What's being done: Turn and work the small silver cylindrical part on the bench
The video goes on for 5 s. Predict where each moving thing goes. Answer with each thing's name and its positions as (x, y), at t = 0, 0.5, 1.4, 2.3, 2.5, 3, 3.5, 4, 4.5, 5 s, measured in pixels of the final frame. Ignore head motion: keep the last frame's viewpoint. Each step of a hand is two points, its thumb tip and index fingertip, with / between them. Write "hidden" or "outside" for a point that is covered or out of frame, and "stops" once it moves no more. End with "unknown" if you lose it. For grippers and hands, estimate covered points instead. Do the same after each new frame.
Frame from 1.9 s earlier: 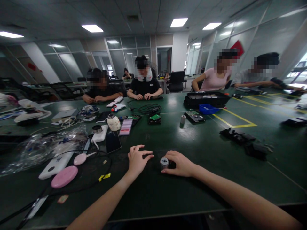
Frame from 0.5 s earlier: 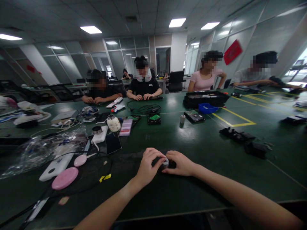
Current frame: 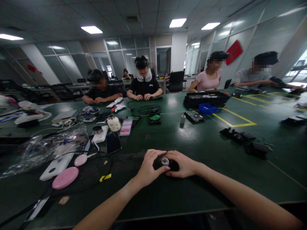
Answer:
left hand: (169, 167)/(166, 153) (168, 171)/(167, 159) (168, 171)/(167, 162) stops
right hand: (169, 175)/(163, 161) (169, 168)/(162, 158) (165, 163)/(165, 157) (165, 161)/(165, 159) (167, 158)/(166, 153) (172, 163)/(171, 159) (170, 154)/(171, 152) (166, 161)/(167, 161) (166, 162)/(166, 162) (165, 163)/(166, 160)

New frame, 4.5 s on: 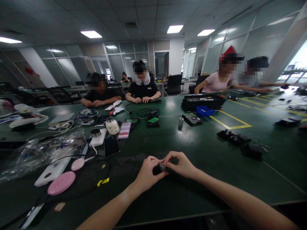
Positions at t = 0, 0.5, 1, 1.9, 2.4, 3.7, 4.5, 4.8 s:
right hand: (164, 164)/(164, 165) (163, 165)/(164, 162) (168, 156)/(172, 155) (168, 158)/(170, 157) (165, 163)/(166, 166) (164, 168)/(160, 161) (165, 162)/(165, 162) (170, 162)/(169, 159)

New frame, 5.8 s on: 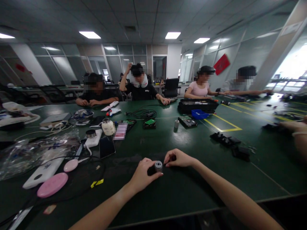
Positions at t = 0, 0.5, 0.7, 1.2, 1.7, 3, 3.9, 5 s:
right hand: (166, 168)/(165, 163) (159, 163)/(160, 163) (160, 162)/(162, 163) (159, 164)/(159, 166) (159, 165)/(157, 164) (159, 163)/(156, 162) (165, 158)/(164, 156) (159, 163)/(157, 163)

